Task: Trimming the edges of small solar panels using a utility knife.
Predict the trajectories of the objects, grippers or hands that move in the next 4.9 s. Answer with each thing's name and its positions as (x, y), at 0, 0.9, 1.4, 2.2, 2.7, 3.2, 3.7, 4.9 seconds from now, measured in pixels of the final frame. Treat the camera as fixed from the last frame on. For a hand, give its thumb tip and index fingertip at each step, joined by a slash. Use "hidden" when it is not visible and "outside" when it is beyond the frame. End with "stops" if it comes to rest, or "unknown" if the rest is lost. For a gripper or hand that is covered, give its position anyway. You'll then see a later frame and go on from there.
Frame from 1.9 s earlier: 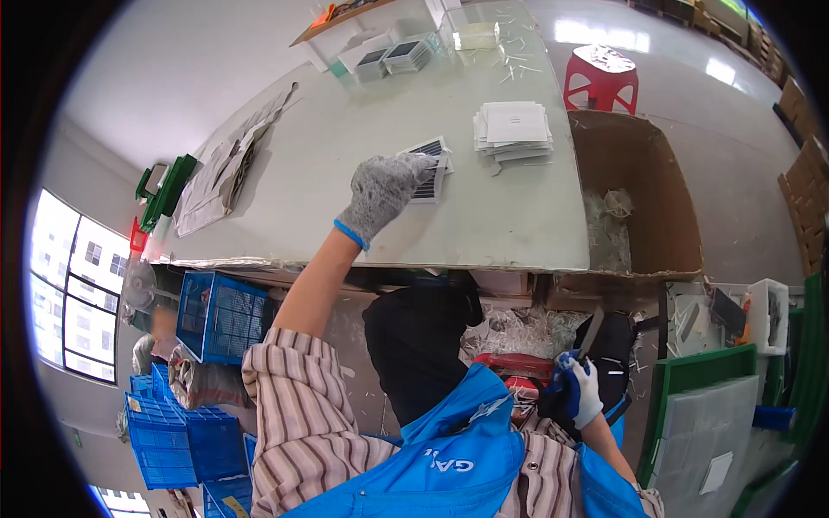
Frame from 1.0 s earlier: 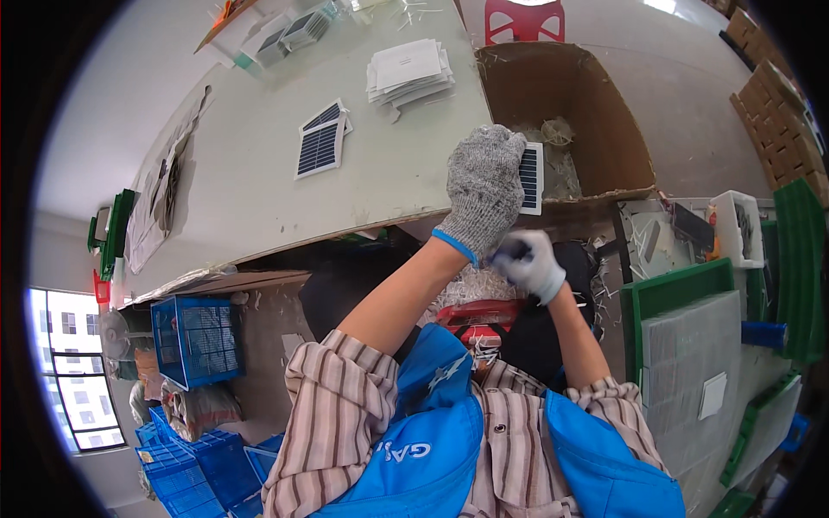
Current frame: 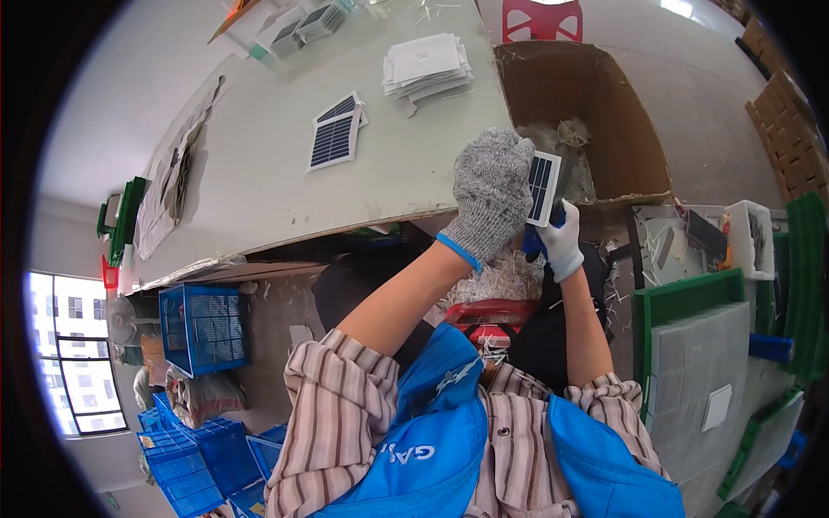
black utility knife: (558, 210) (552, 212) (524, 273) (557, 209) (549, 233) hidden hidden (626, 250)
small solar panel: (538, 188) (528, 185) (534, 188) (535, 191) (535, 188) (544, 196) (540, 197) (421, 58)
left hand: (524, 170)/(525, 151) (520, 167)/(504, 143) (519, 170)/(523, 150) (524, 177)/(527, 154) (524, 169)/(526, 147) (531, 174)/(534, 153) (531, 177)/(535, 155) (415, 88)/(407, 60)
right hand: (529, 211)/(527, 205) (524, 201)/(521, 195) (498, 270)/(505, 261) (530, 211)/(527, 210) (516, 245)/(527, 228) (520, 181)/(519, 163) (553, 215)/(563, 200) (604, 238)/(599, 234)

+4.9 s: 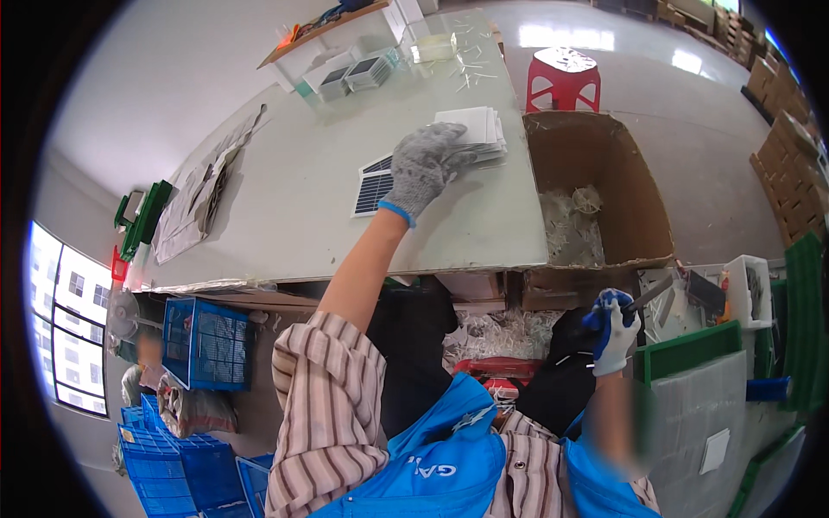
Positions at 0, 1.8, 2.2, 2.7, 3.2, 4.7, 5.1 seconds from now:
black utility knife: (631, 307) hidden (571, 283) (539, 330) hidden (596, 293) (566, 289)
small solar panel: (374, 194) (564, 240) (548, 251) (557, 251) (556, 258) (556, 255) (547, 258)
left hand: (458, 154)/(453, 128) (553, 230)/(556, 208) (538, 239)/(534, 220) (546, 235)/(547, 217) (552, 241)/(550, 219) (555, 247)/(560, 221) (540, 245)/(538, 226)
right hand: (611, 297)/(607, 294) (558, 230)/(546, 209) (552, 277)/(550, 272) (518, 325)/(522, 313) (557, 230)/(537, 217) (594, 282)/(588, 283) (545, 287)/(544, 287)

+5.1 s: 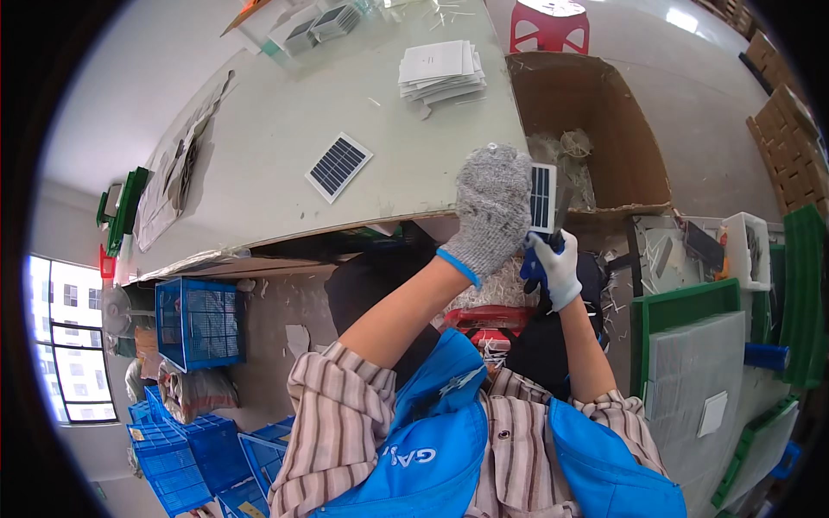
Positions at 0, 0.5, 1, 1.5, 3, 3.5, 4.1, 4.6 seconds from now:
black utility knife: (557, 233) (524, 282) (566, 258) (610, 231) (571, 206) (548, 233) (564, 208) (548, 231)
small solar panel: (535, 198) (547, 191) (553, 196) (554, 206) (437, 59) stops
small solar panel: (338, 167) (338, 167) (338, 167) (338, 167) (547, 187) (546, 188) stops
left hand: (527, 185)/(524, 163) (541, 177)/(542, 155) (537, 181)/(541, 160) (522, 205)/(514, 178) (533, 174)/(541, 150) (540, 173)/(537, 147) (531, 179)/(532, 158) (535, 182)/(536, 154)
right hand: (534, 232)/(532, 232) (516, 269)/(517, 265) (545, 176)/(527, 162) (574, 228)/(574, 209) (544, 207)/(539, 206) (536, 217)/(558, 195) (534, 217)/(532, 213) (527, 223)/(539, 203)

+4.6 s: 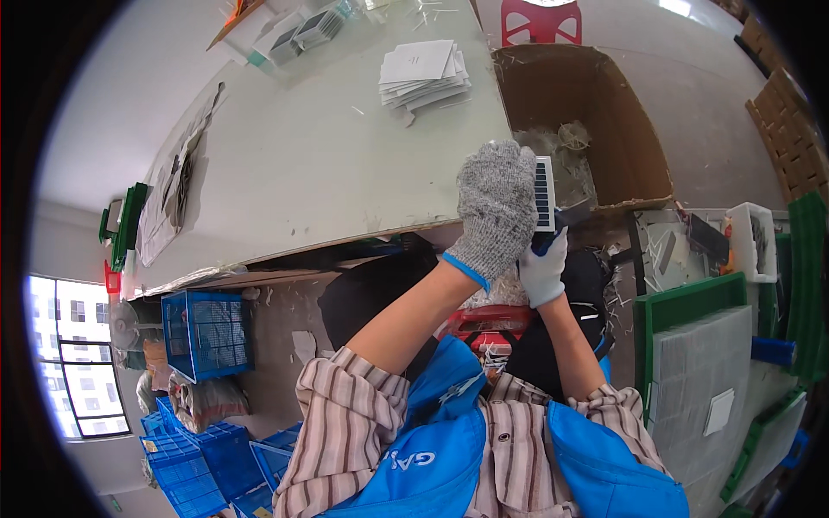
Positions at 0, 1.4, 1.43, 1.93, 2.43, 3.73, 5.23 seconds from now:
black utility knife: (548, 234) (536, 135) (562, 151) (523, 281) hidden (643, 276) (340, 174)
small solar panel: (536, 194) (528, 212) (545, 210) (537, 202) (545, 202) (506, 344) (311, 277)
left hand: (530, 186)/(531, 156) (546, 191)/(535, 164) (540, 187)/(527, 163) (524, 187)/(529, 159) (533, 189)/(540, 154) (480, 361)/(506, 340) (285, 270)/(299, 256)
right hand: (525, 226)/(537, 205) (548, 183)/(532, 177) (547, 182)/(534, 176) (505, 288)/(503, 282) (531, 184)/(541, 175) (602, 271)/(592, 260) (345, 186)/(328, 147)

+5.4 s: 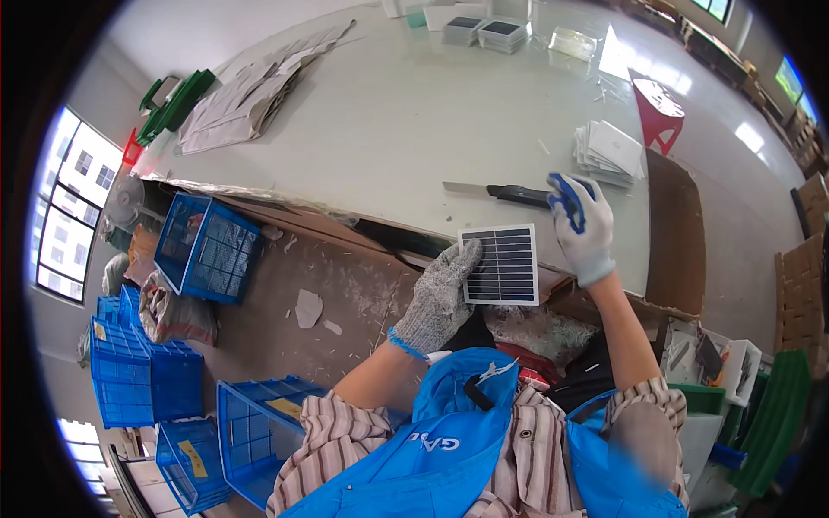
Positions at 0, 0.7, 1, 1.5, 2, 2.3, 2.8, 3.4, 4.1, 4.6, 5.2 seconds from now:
small solar panel: (499, 265) (577, 273) (573, 271) (614, 147) (614, 147) (617, 156) (644, 182) hidden hidden hidden hidden
stack of white-backed solar panels: (606, 155) (606, 155) (606, 155) (606, 155) (606, 155) (609, 165) (633, 183) (595, 216) (593, 221) (623, 225) (619, 229)
left hand: (473, 279)/(478, 246) (569, 256)/(570, 257) (550, 262)/(565, 250) (539, 211)/(551, 187) (575, 141)/(561, 122) (610, 134)/(581, 122) (632, 165)/(614, 135) (582, 231)/(583, 156) (571, 239)/(576, 174) (622, 261)/(607, 185) (615, 263)/(599, 181)
right hand: (547, 205)/(554, 175) (629, 254)/(619, 249) (666, 237)/(643, 235) (665, 158)/(667, 135) (652, 165)/(656, 138) (646, 164)/(631, 162) (648, 185)/(651, 177) (588, 254)/(646, 201) (631, 215)/(660, 211) (681, 232)/(670, 209) (655, 225)/(658, 201)

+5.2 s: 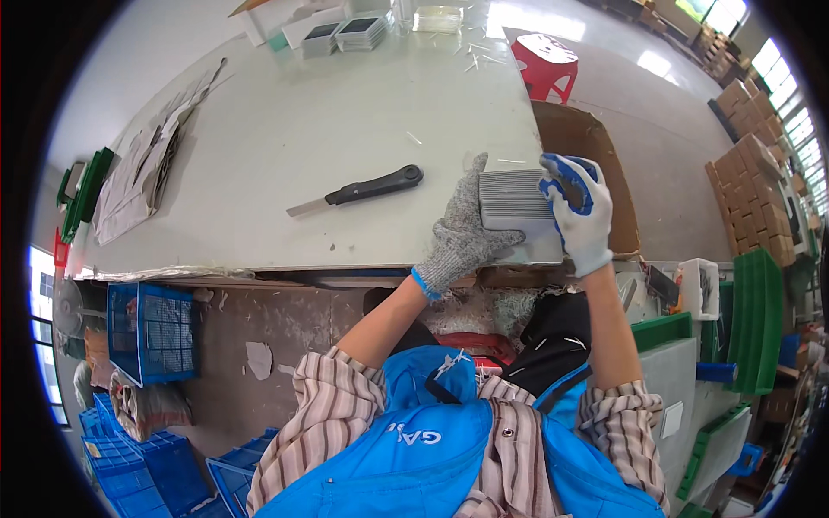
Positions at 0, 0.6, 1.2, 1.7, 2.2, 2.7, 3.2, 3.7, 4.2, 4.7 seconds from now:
right hand: (553, 187)/(551, 160) (514, 180)/(504, 168) (530, 196)/(521, 178) (551, 165)/(545, 144) (515, 185)/(503, 170) (578, 144)/(565, 110) (527, 194)/(517, 182) (561, 177)/(553, 155) (528, 192)/(529, 175) (595, 149)/(585, 129)

